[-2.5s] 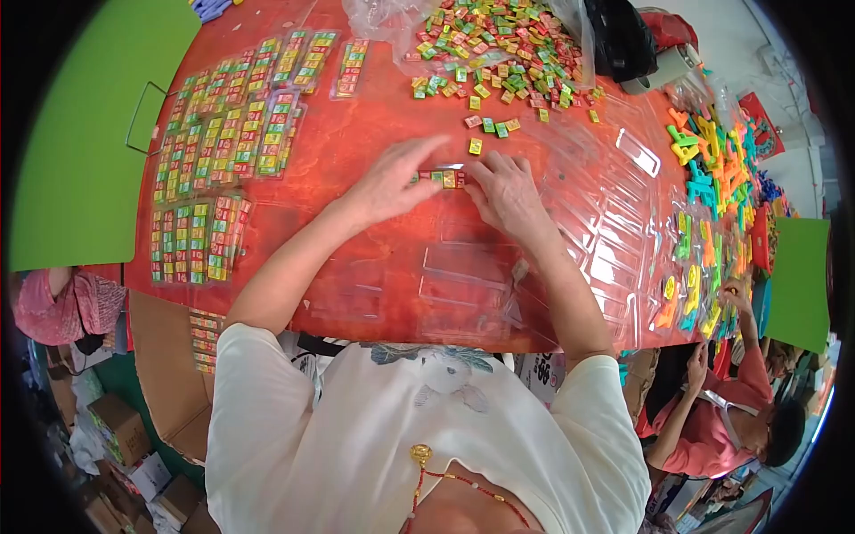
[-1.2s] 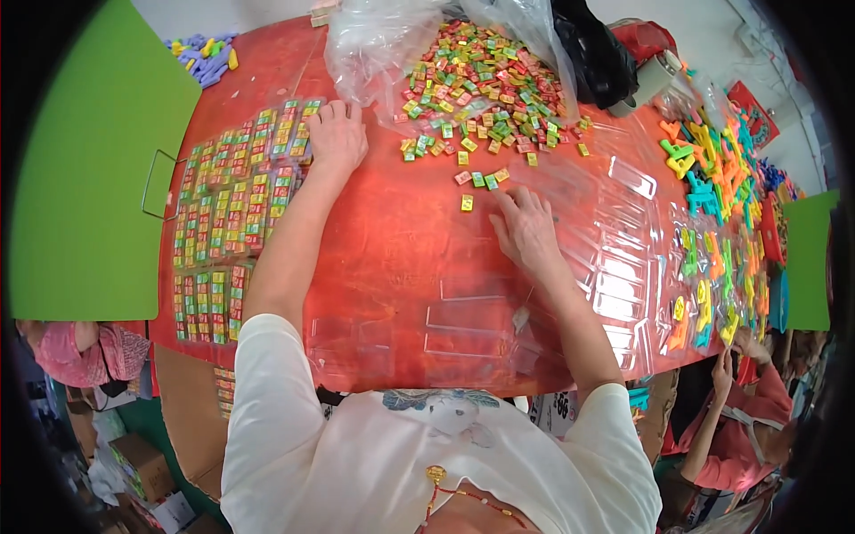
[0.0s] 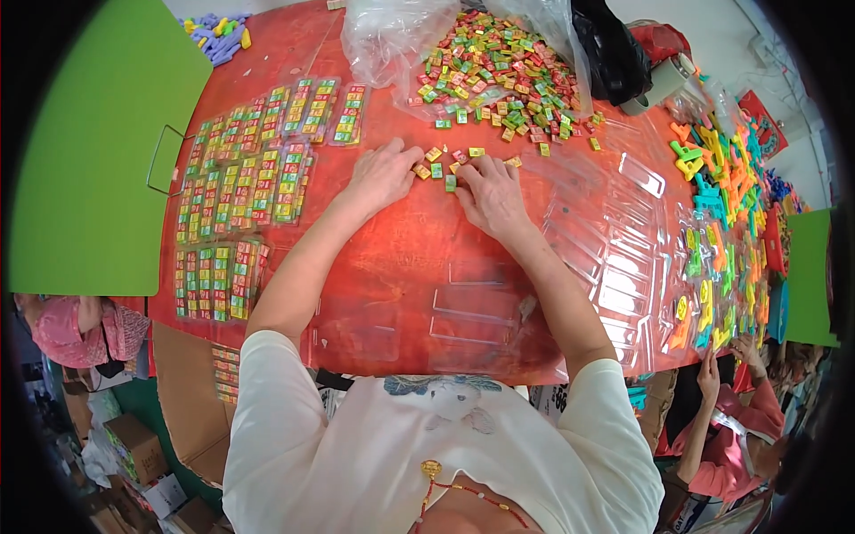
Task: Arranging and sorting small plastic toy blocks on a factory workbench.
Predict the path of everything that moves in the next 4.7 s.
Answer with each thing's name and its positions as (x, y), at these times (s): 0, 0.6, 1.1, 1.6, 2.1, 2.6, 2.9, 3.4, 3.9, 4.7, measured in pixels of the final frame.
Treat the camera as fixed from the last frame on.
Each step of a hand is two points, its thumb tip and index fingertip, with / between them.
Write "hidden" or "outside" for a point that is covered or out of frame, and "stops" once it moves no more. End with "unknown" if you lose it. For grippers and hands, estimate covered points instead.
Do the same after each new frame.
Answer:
left hand: (409, 172)/(414, 160) (400, 163)/(408, 146) (400, 204)/(398, 182) (407, 201)/(402, 183) (418, 200)/(420, 177) (417, 203)/(418, 184) (416, 204)/(415, 181) (422, 200)/(423, 179) (420, 198)/(418, 180) (378, 224)/(380, 182)
right hand: (461, 191)/(459, 174) (445, 179)/(445, 164) (429, 201)/(423, 183) (443, 184)/(432, 168) (462, 204)/(452, 184) (464, 181)/(459, 173) (444, 198)/(440, 195) (450, 174)/(454, 171) (463, 192)/(469, 183) (491, 268)/(485, 253)

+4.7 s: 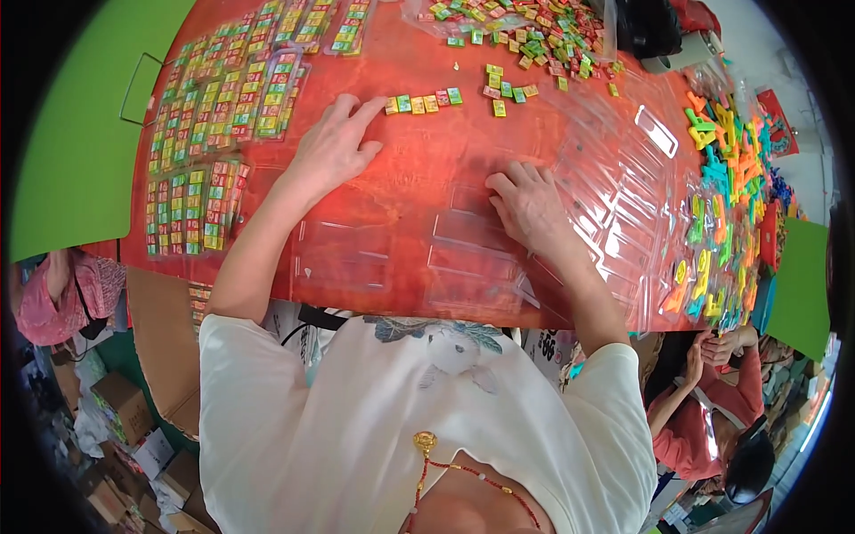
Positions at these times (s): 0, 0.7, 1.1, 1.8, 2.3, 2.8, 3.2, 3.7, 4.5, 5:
clear plastic tray: (484, 200) (434, 158) (434, 158) (426, 165) (437, 161) (424, 138) (422, 139) (431, 143) (410, 143) (402, 132)
row of mostly yellow toy blocks: (423, 103) (421, 109) (432, 132) (435, 162) (437, 158) (430, 142) (419, 137) (431, 141) (407, 144) (400, 132)
small yellow toy block: (500, 108) (500, 108) (500, 108) (500, 108) (497, 113) (481, 124) (452, 129) (460, 138) (445, 130) (416, 110)
left hand: (375, 144)/(381, 98) (411, 125)/(408, 95) (421, 141)/(420, 124) (420, 200)/(424, 142) (438, 192)/(454, 146) (423, 156)/(436, 129) (419, 143)/(424, 106) (423, 165)/(443, 123) (387, 161)/(386, 137) (383, 159)/(390, 127)
right hand: (496, 201)/(492, 184) (442, 114)/(443, 87) (449, 141)/(448, 123) (466, 167)/(455, 145) (498, 127)/(497, 106) (480, 131)/(483, 118) (456, 137)/(455, 124) (470, 128)/(466, 118) (439, 147)/(440, 114) (440, 144)/(444, 112)

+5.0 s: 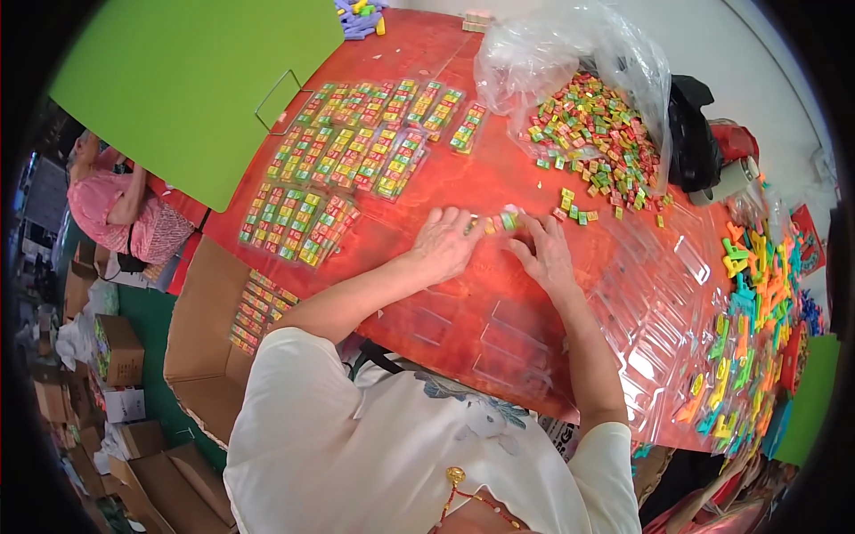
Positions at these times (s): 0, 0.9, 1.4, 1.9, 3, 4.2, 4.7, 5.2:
clear plastic tray: (490, 224) (442, 187) stops
row of mostly yellow toy blocks: (489, 224) (442, 187) stops
small yellow toy block: (504, 210) (470, 172) stops
left hand: (467, 243)/(480, 218) (544, 200)/(568, 191) (502, 210)/(505, 197) (521, 213)/(528, 193) (487, 221)/(492, 204) (531, 178)/(545, 167) (517, 162)/(525, 147) (519, 158)/(538, 144)
right hand: (515, 243)/(524, 218) (571, 218)/(572, 209) (542, 232)/(547, 219) (551, 243)/(558, 227) (511, 229)/(516, 216) (554, 192)/(553, 172) (565, 169)/(561, 152) (560, 185)/(549, 167)

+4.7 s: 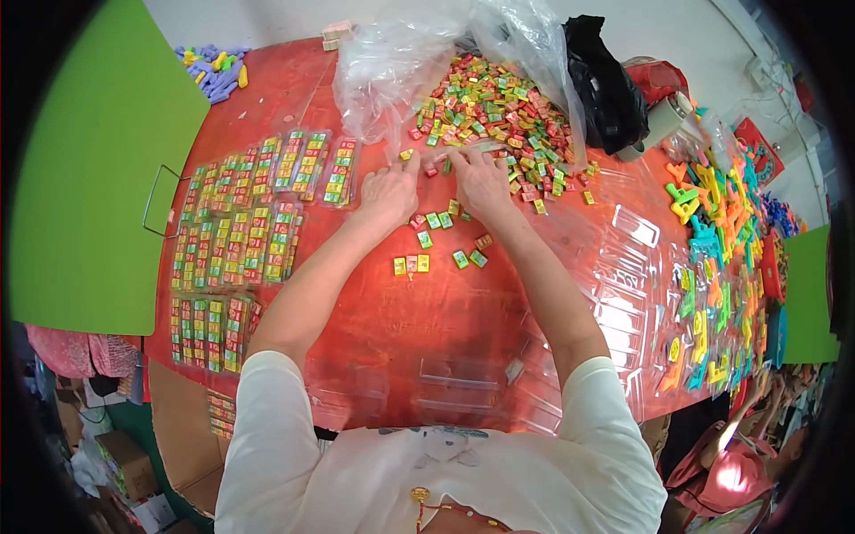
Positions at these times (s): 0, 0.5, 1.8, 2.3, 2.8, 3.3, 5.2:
left hand: (406, 186)/(411, 164) (405, 184)/(421, 160) (404, 184)/(408, 174) (384, 216)/(390, 201) (392, 217)/(387, 207) (417, 223)/(421, 201) (420, 226)/(415, 208)
right hand: (462, 173)/(452, 156) (460, 193)/(444, 178) (438, 218)/(440, 200) (425, 216)/(428, 202) (454, 206)/(448, 192) (462, 219)/(457, 202) (455, 221)/(454, 201)

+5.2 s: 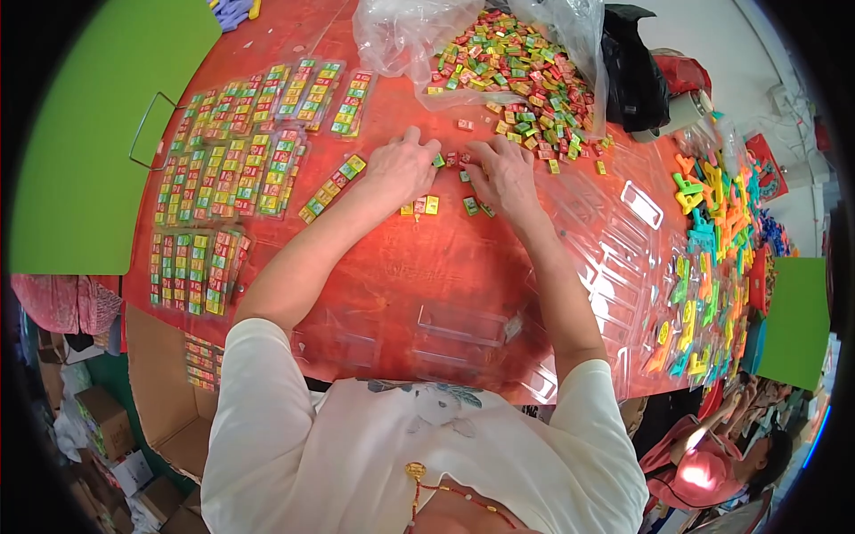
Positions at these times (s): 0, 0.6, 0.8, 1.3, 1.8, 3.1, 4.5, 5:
clear plastic tray: (460, 320) (460, 320) (460, 320) (460, 320) (460, 320) (451, 346) (436, 248) (436, 248)
row of green and red toy blocks: (445, 160) (449, 159) (449, 157) (440, 156) (435, 161) (422, 169) (437, 160) (435, 161)
left hand: (430, 170)/(428, 152) (436, 171)/(434, 152) (435, 172)/(434, 153) (423, 171)/(426, 133) (410, 177)/(417, 153) (369, 258)/(377, 234) (406, 168)/(389, 154) (418, 165)/(422, 148)
right hand: (468, 170)/(470, 150) (470, 180)/(477, 166) (464, 175)/(473, 166) (462, 159)/(468, 144) (448, 171)/(456, 155) (455, 371)/(445, 332) (457, 173)/(454, 142) (445, 166)/(441, 152)

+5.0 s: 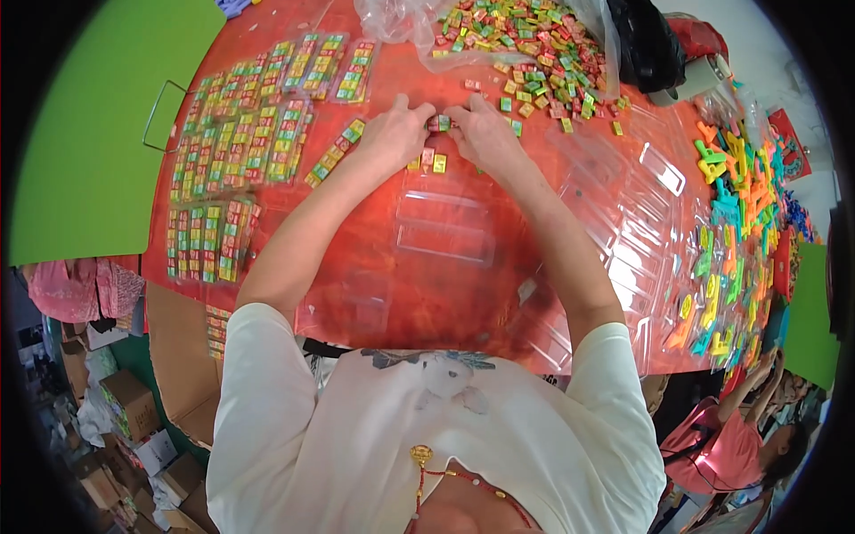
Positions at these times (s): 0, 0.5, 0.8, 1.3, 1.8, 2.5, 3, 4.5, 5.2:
clear plastic tray: (335, 152) (335, 152) (335, 152) (335, 152) (335, 152) (335, 152) (335, 152) (335, 152) (314, 128)
clear plastic tray: (444, 208) (444, 208) (430, 199) (442, 197) (440, 193) (428, 191) (425, 196) (348, 188) (327, 134)
row of mostly yellow toy blocks: (335, 152) (335, 152) (335, 152) (335, 152) (335, 152) (335, 152) (335, 152) (335, 152) (314, 128)
row of green and red toy blocks: (440, 123) (448, 192) (443, 191) (455, 196) (446, 191) (426, 190) (425, 195) (350, 187) (328, 134)
left hand: (426, 129)/(429, 113) (430, 194)/(441, 171) (421, 187)/(432, 170) (441, 193)/(460, 179) (439, 200)/(450, 186) (403, 155)/(413, 141) (397, 193)/(400, 162) (383, 184)/(383, 152) (347, 139)/(349, 103)
right hand: (453, 129)/(449, 116) (464, 199)/(463, 176) (472, 198)/(469, 176) (507, 171)/(506, 161) (498, 171)/(509, 171) (474, 182)/(483, 175) (477, 178)/(482, 170) (432, 162)/(429, 148) (430, 168)/(424, 156)

